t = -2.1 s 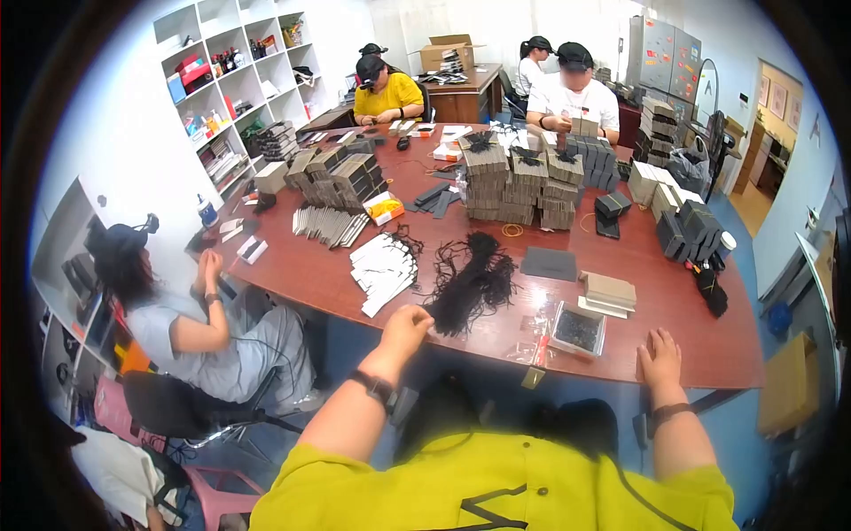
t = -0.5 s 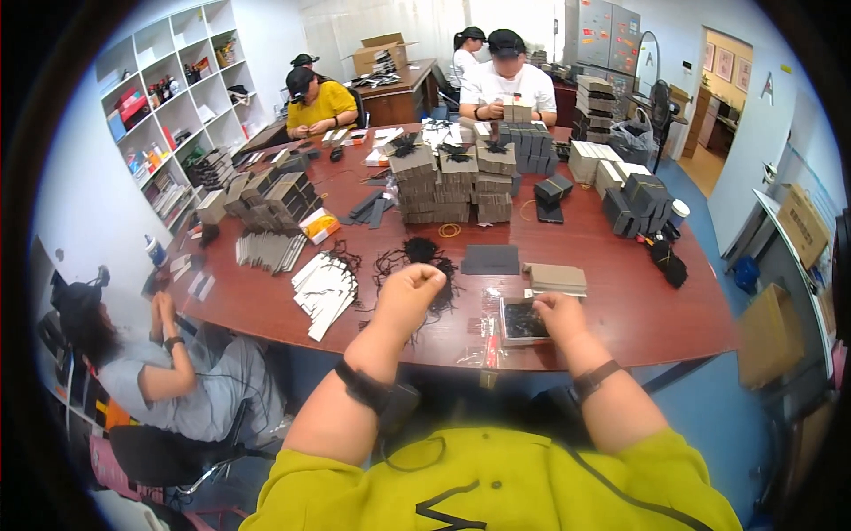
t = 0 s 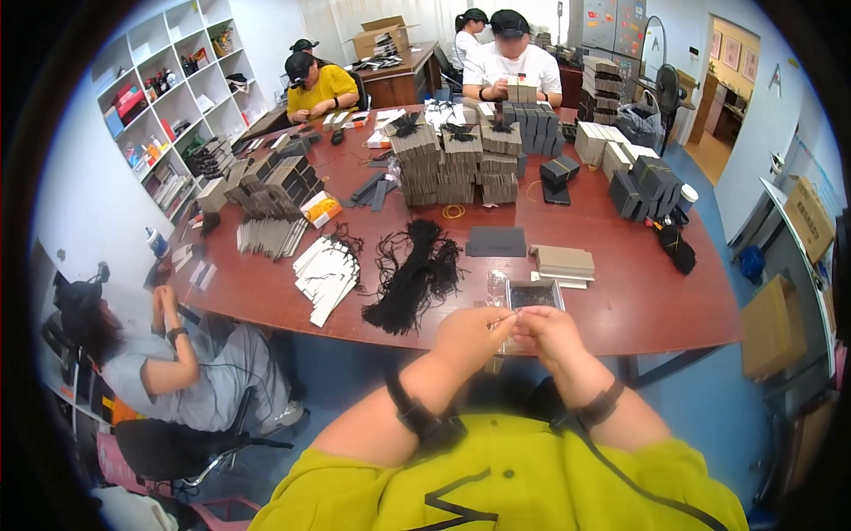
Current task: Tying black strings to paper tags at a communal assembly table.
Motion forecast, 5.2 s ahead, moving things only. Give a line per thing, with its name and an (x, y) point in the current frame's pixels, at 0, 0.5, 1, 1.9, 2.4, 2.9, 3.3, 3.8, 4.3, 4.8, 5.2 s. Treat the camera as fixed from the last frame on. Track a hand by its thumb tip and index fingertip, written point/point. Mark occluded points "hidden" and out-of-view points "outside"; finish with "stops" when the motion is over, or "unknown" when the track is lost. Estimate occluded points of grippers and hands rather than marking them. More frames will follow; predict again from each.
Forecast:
black string: (503, 320) (493, 330) (489, 332) (489, 330) (482, 322) (468, 316) (482, 351) (484, 348) (488, 355) (487, 343) (492, 348)
left hand: (510, 321)/(508, 314) (501, 333)/(499, 324) (499, 332)/(495, 326) (495, 333)/(497, 327) (449, 334)/(449, 329) (389, 304)/(388, 306) (468, 352)/(467, 347) (485, 361)/(489, 336) (485, 361)/(492, 358) (480, 342)/(485, 341) (480, 338)/(481, 346)
right hand: (520, 314)/(515, 313) (516, 316)/(512, 317) (515, 317)/(510, 319) (501, 329)/(490, 331) (528, 310)/(525, 316) (553, 307)/(553, 308) (494, 354)/(495, 354) (500, 355)/(503, 355) (499, 357)/(501, 357) (496, 338)/(491, 336) (505, 344)/(508, 344)

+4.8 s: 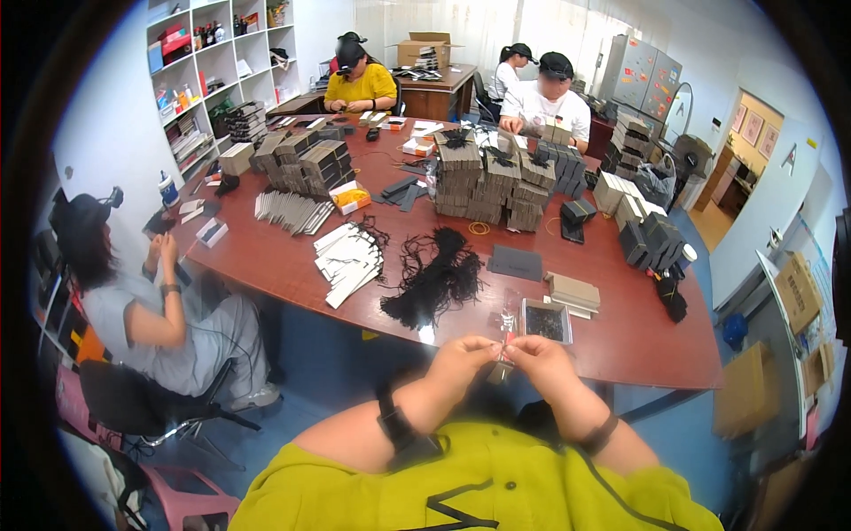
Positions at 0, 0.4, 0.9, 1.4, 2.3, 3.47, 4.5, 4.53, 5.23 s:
black string: (503, 349) (504, 356) (498, 354) (504, 353) (504, 363) (511, 363) (519, 359) (517, 356) (508, 356)
left hand: (499, 346)/(503, 347) (496, 344)/(495, 352) (493, 340)/(494, 350) (499, 347)/(502, 352) (502, 362)/(497, 361) (507, 363)/(508, 359) (513, 363)/(510, 360) (510, 360)/(507, 357) (504, 358)/(503, 351)
right hand: (511, 347)/(505, 344) (515, 354)/(517, 355) (512, 358)/(511, 358) (511, 360)/(509, 360) (511, 359)/(514, 354) (519, 365)/(517, 362) stops

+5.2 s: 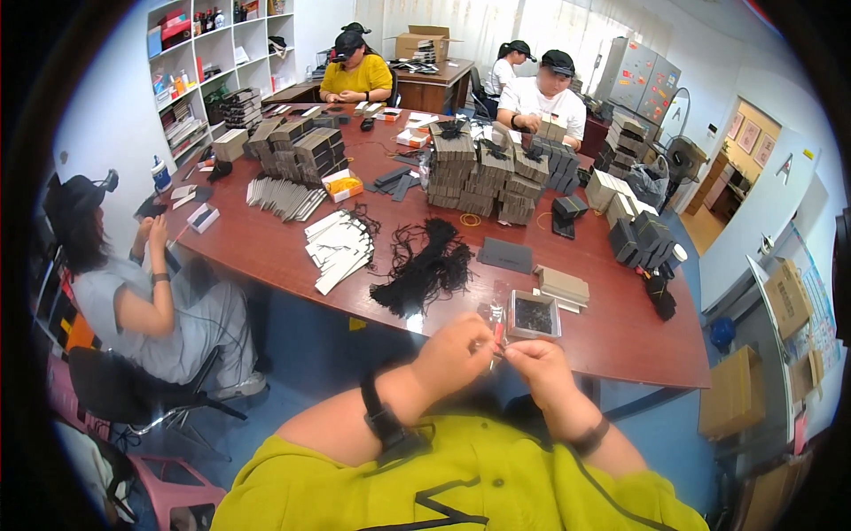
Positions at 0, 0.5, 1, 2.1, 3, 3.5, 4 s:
black string: (497, 346) (499, 359) (500, 368) (490, 367) (471, 389) (480, 376) (505, 356)
beige paper tag: hidden hidden hidden (485, 364) (458, 391) (463, 383) (488, 371)
left hand: (493, 348)/(493, 341) (509, 378)/(513, 344) (491, 379)/(499, 363) (462, 365)/(460, 368) (452, 398)/(449, 401) (452, 378)/(451, 383) (489, 357)/(492, 349)
right hand: (507, 353)/(502, 350) (495, 361)/(491, 364) (508, 366)/(502, 374) (496, 370)/(492, 368) (478, 389)/(474, 392) (497, 373)/(491, 375) (505, 355)/(493, 340)

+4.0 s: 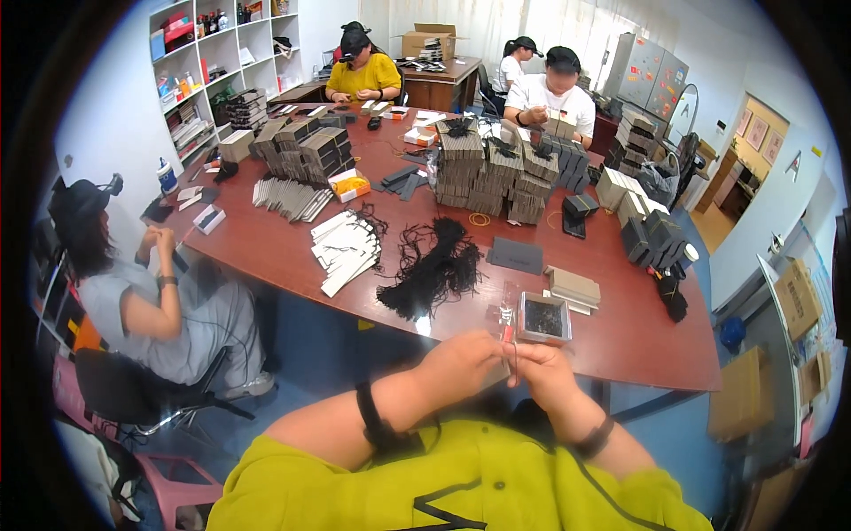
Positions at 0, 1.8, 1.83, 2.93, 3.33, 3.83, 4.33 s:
black string: (513, 358) (394, 273) (378, 254) hidden hidden hidden hidden
beige paper tag: (496, 374) (384, 268) (367, 254) hidden hidden hidden hidden
black string: hidden hidden hidden (431, 255) (437, 199) (433, 207) hidden
left hand: (497, 360)/(500, 352) (394, 297)/(386, 276) (376, 284)/(368, 262) (427, 253)/(422, 255) (433, 173)/(430, 179) (439, 190)/(433, 193) (489, 268)/(490, 253)
right hand: (514, 358)/(501, 342) (584, 334)/(583, 323) (590, 336)/(591, 325) (577, 347)/(589, 334) unknown

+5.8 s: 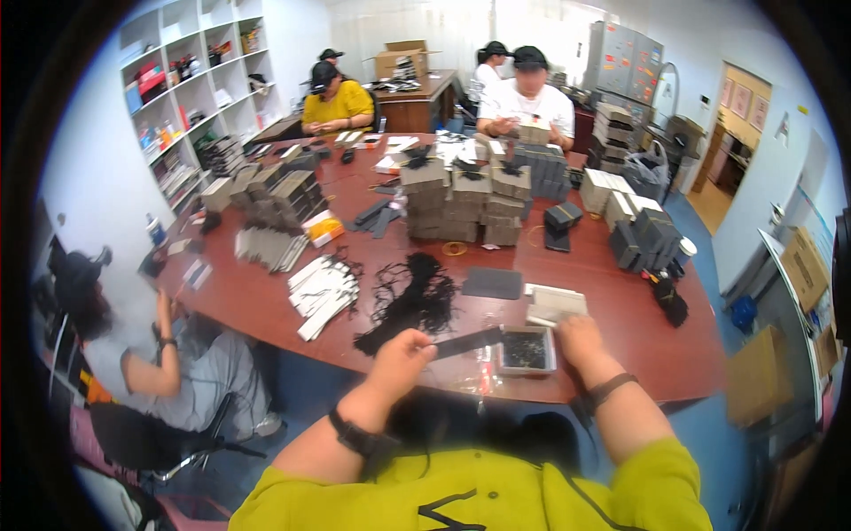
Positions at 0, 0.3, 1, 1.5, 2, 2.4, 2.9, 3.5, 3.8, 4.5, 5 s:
black paper tag: (468, 342) (475, 363) (473, 412) (486, 423) (465, 422) hidden hidden hidden hidden hidden hidden
beige paper tag: (543, 319) (566, 320) (579, 334) (502, 432) (477, 426) (475, 420) (478, 405) stops
left hand: (432, 347)/(429, 344) (450, 363)/(442, 357) (462, 397)/(460, 395) (479, 409)/(476, 404) (466, 393)/(470, 398) (473, 406)/(473, 404) (454, 408)/(453, 399) (433, 397)/(432, 396) (462, 370)/(458, 372) (476, 379)/(472, 378) (472, 384)/(468, 382)
right hand: (564, 332)/(562, 331) (583, 327)/(582, 323) (580, 343)/(581, 343) (508, 429)/(509, 428) (483, 423)/(486, 426) (485, 420)/(489, 423) (512, 382)/(516, 384) (524, 350)/(526, 349) (530, 340)/(531, 337) (510, 357)/(507, 354) (492, 371)/(487, 368)

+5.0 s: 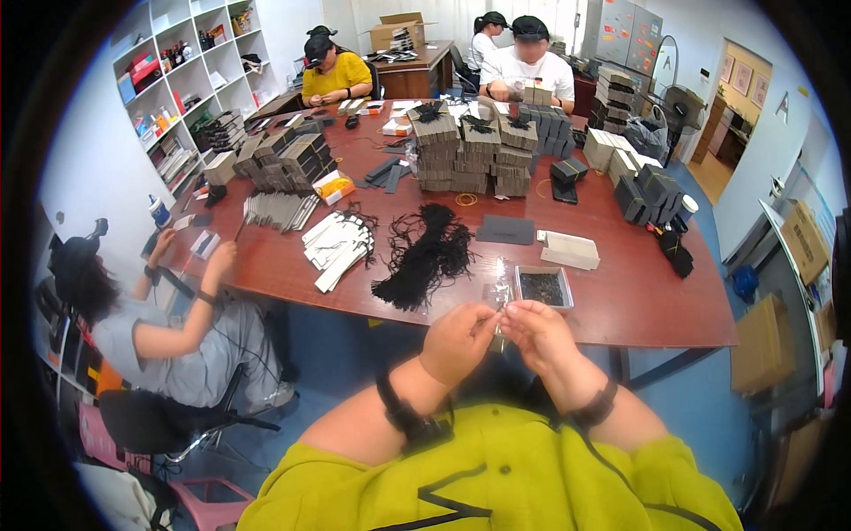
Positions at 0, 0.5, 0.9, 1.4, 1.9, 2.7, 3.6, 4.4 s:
black string: (489, 317) (490, 321) (489, 321) (498, 316) (514, 286) (506, 324) (503, 329) (496, 327)
left hand: (497, 318)/(493, 316) (498, 321)/(492, 319) (495, 320)/(491, 317) (498, 329)/(500, 322) (452, 295)/(449, 293) (507, 337)/(507, 307) (499, 328)/(497, 336) (491, 333)/(487, 343)
right hand: (514, 308)/(509, 305) (515, 309)/(511, 307) (510, 315)/(507, 315) (509, 320)/(500, 321) (591, 276)/(587, 278) (514, 331)/(514, 330) (510, 319)/(503, 328) (509, 334)/(510, 337)

